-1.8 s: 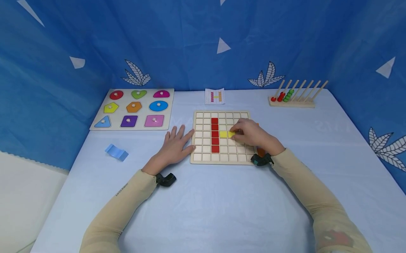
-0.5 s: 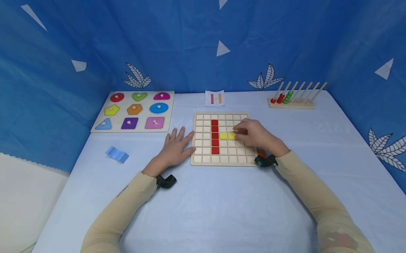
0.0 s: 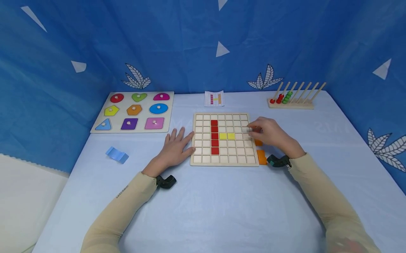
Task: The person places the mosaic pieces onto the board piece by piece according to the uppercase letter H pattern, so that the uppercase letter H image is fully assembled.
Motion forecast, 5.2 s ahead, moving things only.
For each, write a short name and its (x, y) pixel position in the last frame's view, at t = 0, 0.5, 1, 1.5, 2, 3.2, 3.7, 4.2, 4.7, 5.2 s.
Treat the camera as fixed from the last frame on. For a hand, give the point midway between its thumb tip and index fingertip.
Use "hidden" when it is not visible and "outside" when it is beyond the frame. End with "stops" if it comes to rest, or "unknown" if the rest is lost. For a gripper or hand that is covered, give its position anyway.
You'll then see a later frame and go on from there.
orange square mosaic tile: hidden (255, 128) (255, 128) (254, 127) (256, 129) (256, 128) (256, 128) (256, 128) (257, 127) (248, 122)
right hand: (249, 132) (257, 130) (256, 127) (256, 126) (258, 129) (259, 127) (258, 127) (258, 128) (258, 127) (248, 123)

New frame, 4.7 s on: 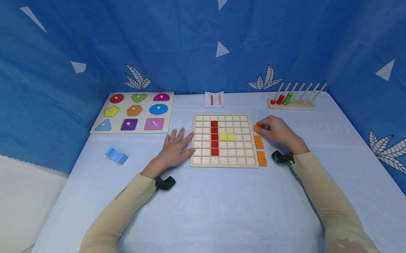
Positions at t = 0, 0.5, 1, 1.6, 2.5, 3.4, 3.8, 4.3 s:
orange square mosaic tile: (257, 128) (248, 123) (238, 122) stops
right hand: (258, 128) (248, 124) (238, 123) stops

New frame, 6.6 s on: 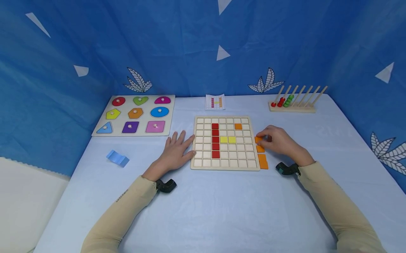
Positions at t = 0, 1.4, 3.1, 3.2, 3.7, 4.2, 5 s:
orange square mosaic tile: (258, 140) (259, 139) (238, 132) stops
right hand: (259, 141) (259, 140) (238, 133) stops

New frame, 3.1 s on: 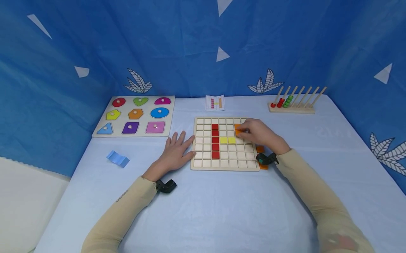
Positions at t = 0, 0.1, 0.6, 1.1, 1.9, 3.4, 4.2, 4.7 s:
right hand: (238, 133) (237, 133) (236, 133) (237, 134) (238, 133) (239, 133) (240, 133) (247, 135)

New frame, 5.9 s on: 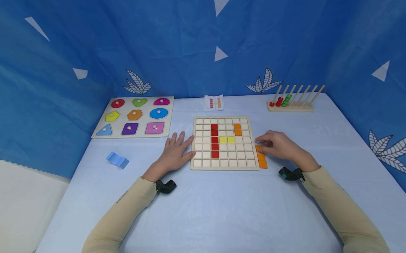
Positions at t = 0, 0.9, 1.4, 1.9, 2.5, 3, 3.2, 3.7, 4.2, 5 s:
orange square mosaic tile: (259, 149) (258, 147) (259, 146) (258, 146) (259, 144) (257, 142) (252, 140) (241, 139) stops
right hand: (259, 146) (258, 148) (259, 148) (259, 148) (260, 146) (256, 143) (252, 142) (240, 140) stops

